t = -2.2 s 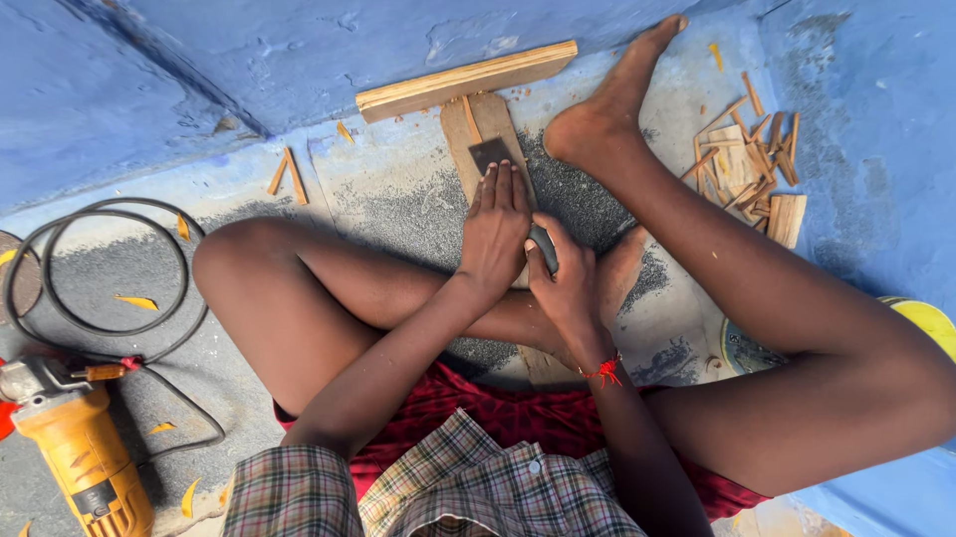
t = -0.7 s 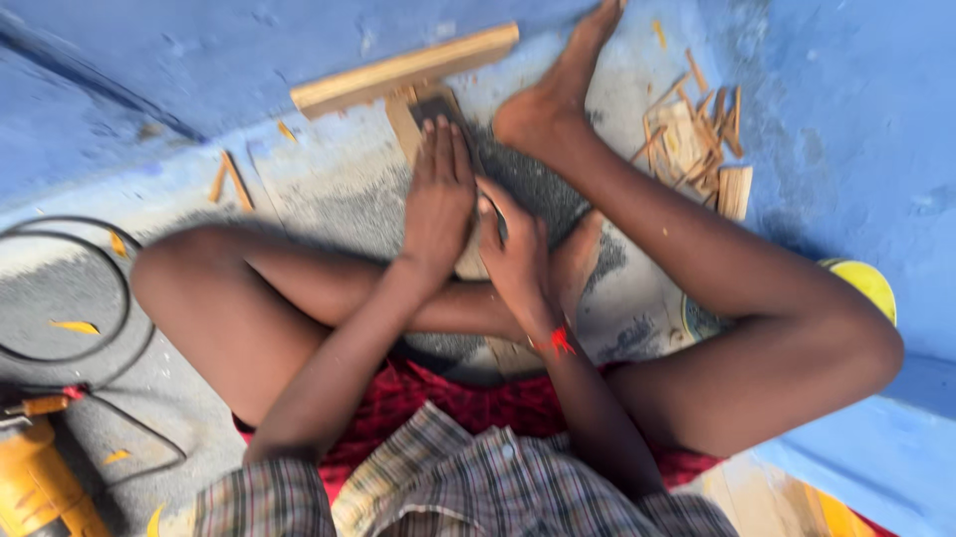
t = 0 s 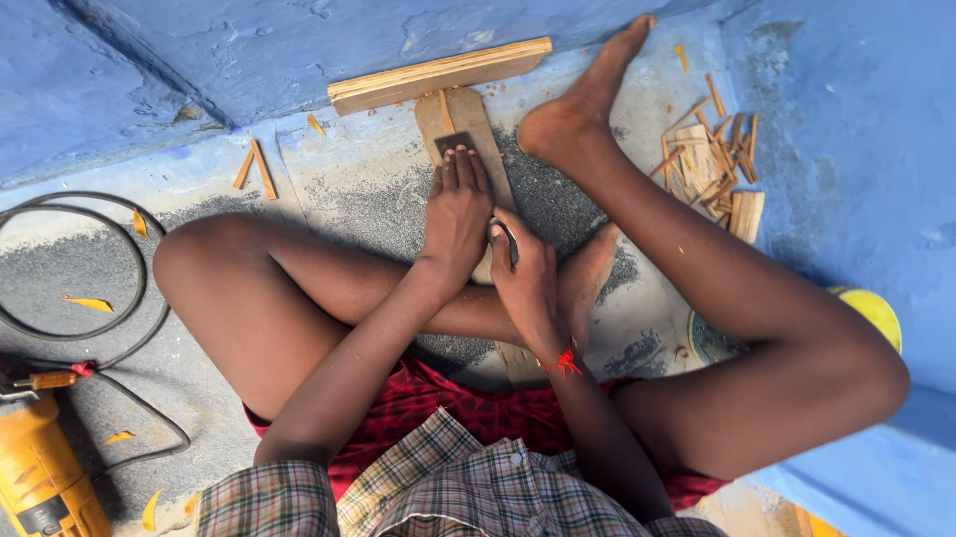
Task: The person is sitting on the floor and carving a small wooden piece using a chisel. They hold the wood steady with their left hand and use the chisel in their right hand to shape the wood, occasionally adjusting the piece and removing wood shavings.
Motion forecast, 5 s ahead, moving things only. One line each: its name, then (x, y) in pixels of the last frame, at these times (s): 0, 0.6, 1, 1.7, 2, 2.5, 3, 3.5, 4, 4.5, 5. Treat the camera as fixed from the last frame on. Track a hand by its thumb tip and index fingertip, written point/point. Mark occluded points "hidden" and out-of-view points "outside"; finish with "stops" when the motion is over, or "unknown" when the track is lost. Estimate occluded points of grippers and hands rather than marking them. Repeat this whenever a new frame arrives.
wide chisel with grey handle: (478, 200) (474, 184) (475, 140) (525, 155) (529, 162) (518, 172) (518, 181) (494, 196) (484, 194) (473, 163) (517, 167)
left hand: (469, 200)/(467, 150) (470, 186)/(468, 138) (465, 155)/(462, 100) (465, 158)/(453, 102) (462, 145)/(456, 121) (467, 141)/(442, 107) (461, 143)/(426, 88) (487, 199)/(483, 146) (477, 204)/(477, 146) (465, 189)/(464, 114) (466, 153)/(461, 95)
right hand: (496, 229)/(495, 207) (490, 219)/(491, 199) (487, 182)/(488, 163) (540, 186)/(531, 168) (546, 191)/(537, 172) (534, 195)/(523, 176) (541, 205)/(529, 185) (518, 215)/(507, 192) (499, 221)/(497, 199) (486, 197)/(485, 173) (529, 203)/(525, 176)

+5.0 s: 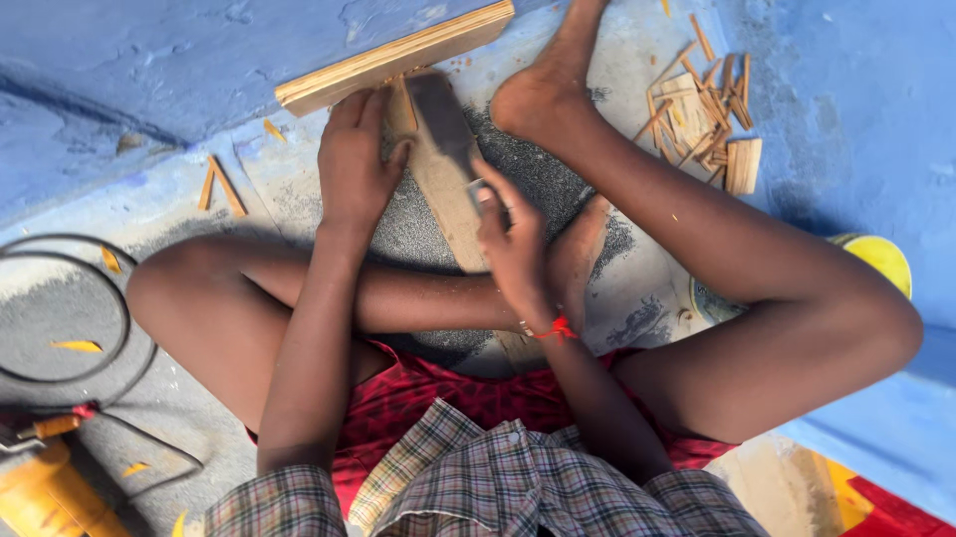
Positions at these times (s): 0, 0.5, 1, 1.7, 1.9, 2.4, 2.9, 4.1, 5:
wide chisel with grey handle: (462, 158) (491, 159) (468, 177) (465, 189) (460, 193) (440, 159) (436, 145) (465, 178) (464, 183)
left hand: (408, 148)/(389, 86) (406, 136)/(396, 110) (411, 136)/(370, 91) (433, 179)/(393, 106) (469, 226)/(467, 153) (441, 169)/(427, 119) (426, 147)/(421, 85) (417, 140)/(387, 108) (419, 134)/(386, 116)
right hand: (479, 196)/(472, 166) (512, 189)/(504, 161) (484, 202)/(474, 178) (486, 214)/(476, 187) (483, 221)/(471, 195) (455, 184)/(453, 161) (451, 184)/(446, 160) (492, 202)/(471, 189) (487, 212)/(472, 188)

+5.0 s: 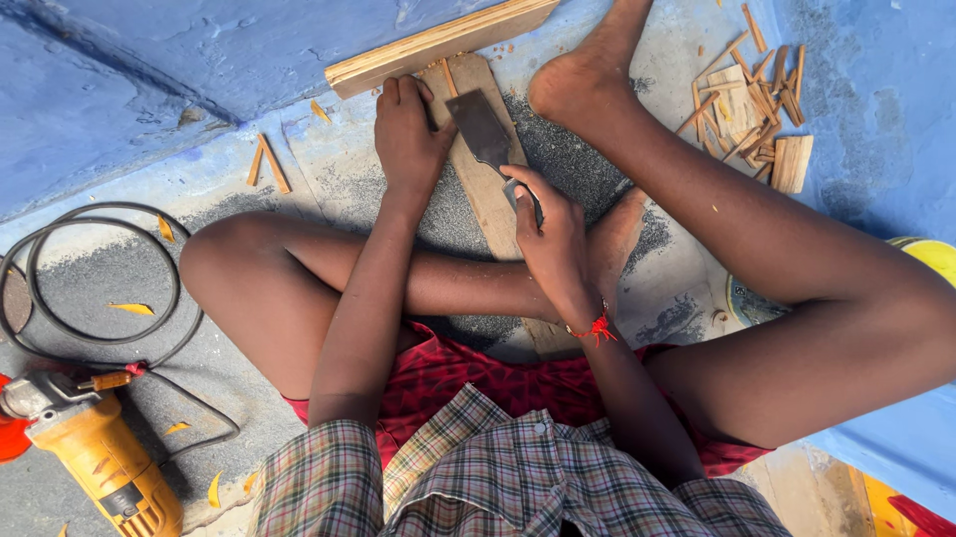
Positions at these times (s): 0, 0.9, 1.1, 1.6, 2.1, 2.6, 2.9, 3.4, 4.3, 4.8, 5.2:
wide chisel with grey handle: (497, 163) (481, 150) (489, 172) (490, 178) (526, 176) (495, 176) (496, 216) (494, 267) (473, 171) (568, 232) (548, 274)
small thin wooden stick: (450, 81) (445, 80) (450, 90) (454, 88) (294, 145) (100, 213) stops
left hand: (454, 120)/(424, 100) (455, 140)/(418, 109) (450, 130)/(414, 97) (442, 139)/(420, 103) (474, 151)/(433, 69) (462, 164)/(509, 122) (442, 198)/(494, 180) (387, 226)/(460, 263) (409, 101)/(410, 111) (427, 122)/(427, 79) (362, 145)/(371, 117)
right hand: (519, 193)/(505, 168) (500, 183)/(487, 153) (511, 200)/(493, 171) (505, 207)/(495, 177) (538, 212)/(550, 160) (475, 224)/(498, 186) outside outside (514, 123)/(526, 83) (546, 278)/(561, 240) (540, 321)/(537, 278)

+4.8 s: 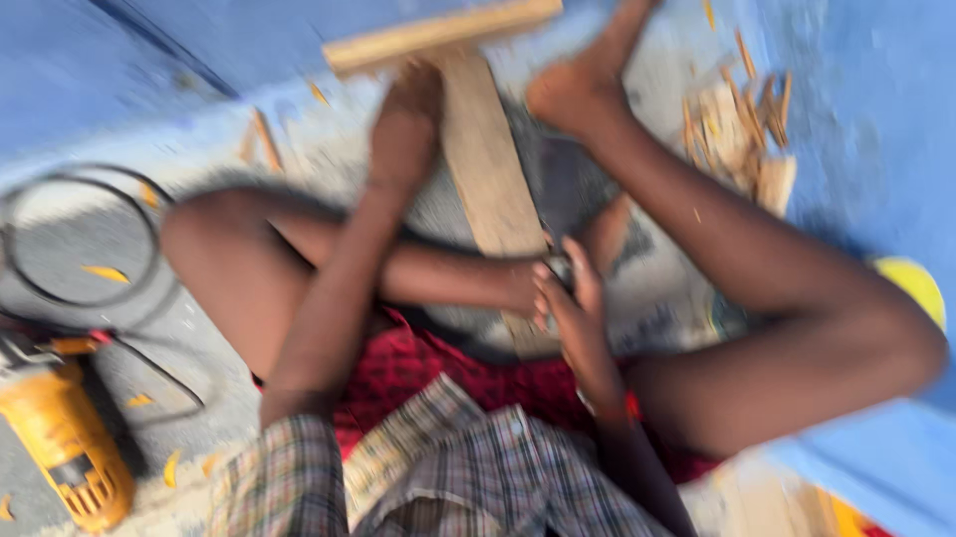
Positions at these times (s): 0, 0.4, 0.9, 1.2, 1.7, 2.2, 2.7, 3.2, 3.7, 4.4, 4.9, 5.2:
wide chisel with grey handle: (562, 224) (540, 262) (522, 260) (523, 272) (537, 252) (542, 249) (534, 261) (518, 247) (497, 213) (493, 208) (497, 201) (502, 189)
round grey abrasive disc: outside outside outside outside outside (473, 105) (493, 109) (474, 124) (483, 147) (524, 116) stops
left hand: (430, 106)/(433, 63) (364, 122)/(375, 95) (22, 219)/(10, 217) (79, 243)/(64, 243) (90, 240)/(61, 242) (423, 91)/(399, 70) (444, 130)/(424, 80) (418, 123)/(421, 86) (426, 143)/(433, 103) (483, 197)/(488, 149) (493, 183)/(501, 130) (489, 197)/(497, 144)
right hand: (536, 267)/(554, 232) (529, 307)/(528, 266) (511, 313)/(516, 277) (523, 311)/(537, 273) (531, 294)/(549, 250) (538, 291)/(558, 244) (531, 302)/(552, 252) (516, 281)/(541, 217) (495, 244)/(501, 199) (505, 236)/(510, 201) (514, 223)/(513, 190) (509, 230)/(513, 198)

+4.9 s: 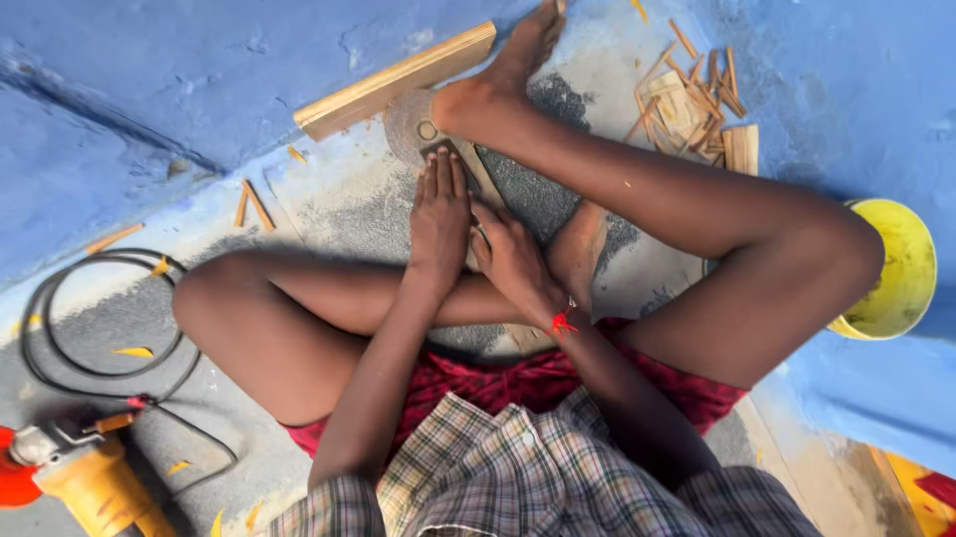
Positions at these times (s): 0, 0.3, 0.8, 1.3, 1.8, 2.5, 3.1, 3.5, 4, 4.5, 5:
wide chisel with grey handle: (462, 206) (465, 194) (458, 170) (461, 183) (461, 204) (453, 211) (459, 199) (460, 200) (455, 206) stops
left hand: (457, 191)/(451, 140) (459, 205)/(453, 154) (449, 189)/(447, 140) (457, 190)/(448, 141) (451, 188)/(444, 147) (453, 194)/(440, 143) (449, 190)/(440, 140) (452, 188)/(443, 137) (451, 210)/(443, 163) (457, 210)/(445, 155) (453, 201)/(447, 150)
right hand: (480, 222)/(472, 191) (479, 230)/(476, 200) (478, 224)/(471, 190) (474, 216)/(470, 185) (476, 234)/(471, 202) (469, 229)/(462, 201) (471, 221)/(466, 198) (476, 226)/(470, 201) (480, 242)/(473, 218) (476, 236)/(470, 209) (475, 235)/(468, 210)

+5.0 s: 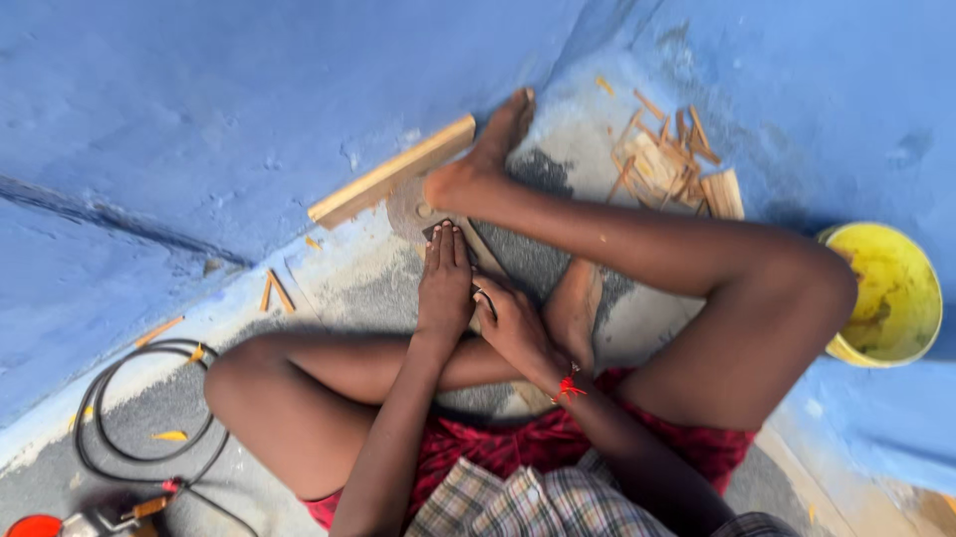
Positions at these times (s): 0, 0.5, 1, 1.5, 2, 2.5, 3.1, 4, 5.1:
wide chisel with grey handle: (466, 273) (475, 288) (473, 281) (510, 350) (482, 325) (469, 287) (471, 277) (469, 266) (476, 279)
left hand: (463, 263)/(455, 220) (465, 268)/(463, 226) (461, 273)/(464, 220) (469, 319)/(456, 287) (445, 284)/(438, 296) (446, 272)/(438, 224) (463, 255)/(454, 218) (466, 261)/(460, 220) (469, 258)/(464, 227)
right hand: (482, 291)/(475, 270) (486, 301)/(477, 277) (488, 312)/(481, 275) (562, 396)/(506, 382) (490, 380)/(476, 312) (487, 330)/(482, 284) (479, 304)/(478, 267) (476, 295)/(480, 268) (481, 302)/(484, 273)

